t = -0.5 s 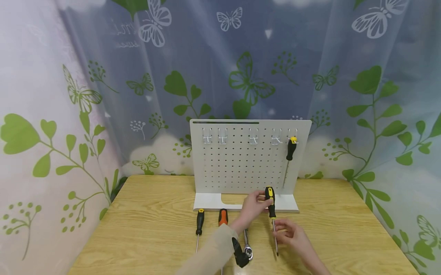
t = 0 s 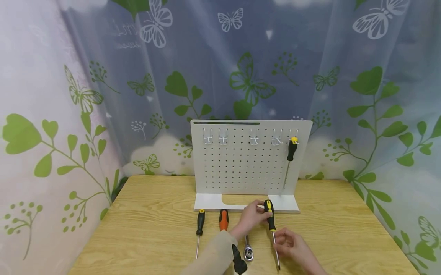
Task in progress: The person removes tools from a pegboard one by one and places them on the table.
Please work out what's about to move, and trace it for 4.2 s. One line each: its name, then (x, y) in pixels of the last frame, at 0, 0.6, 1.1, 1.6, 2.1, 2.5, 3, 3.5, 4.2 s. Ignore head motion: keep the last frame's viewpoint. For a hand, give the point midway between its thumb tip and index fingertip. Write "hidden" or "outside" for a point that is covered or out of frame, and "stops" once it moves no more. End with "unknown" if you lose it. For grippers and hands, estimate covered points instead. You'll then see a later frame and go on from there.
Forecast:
black screwdriver with yellow oval patches: (272, 229) (271, 236) stops
left hand: (266, 206) (265, 214) (264, 215) (264, 216) (264, 216) (263, 215) (262, 215) (262, 211) (263, 194)
right hand: (270, 236) (270, 244) (271, 246) (270, 246) (270, 246) (270, 246) (271, 242) (277, 228) (288, 192)

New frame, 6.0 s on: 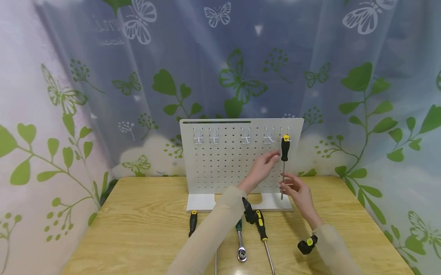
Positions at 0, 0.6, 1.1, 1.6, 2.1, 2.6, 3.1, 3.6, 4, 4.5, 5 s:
black screwdriver with yellow cap: (284, 165) (286, 167) (288, 169) (290, 172) (294, 181) (293, 202) (292, 220) (293, 234) (292, 239) stops
left hand: (276, 152) (280, 155) (281, 156) (282, 157) (285, 164) (287, 181) (285, 199) (284, 213) (284, 220) (281, 219) (280, 218)
right hand: (279, 177) (281, 179) (283, 183) (286, 186) (288, 195) (288, 217) (289, 233) (294, 248) (294, 252) (293, 252) (293, 247)

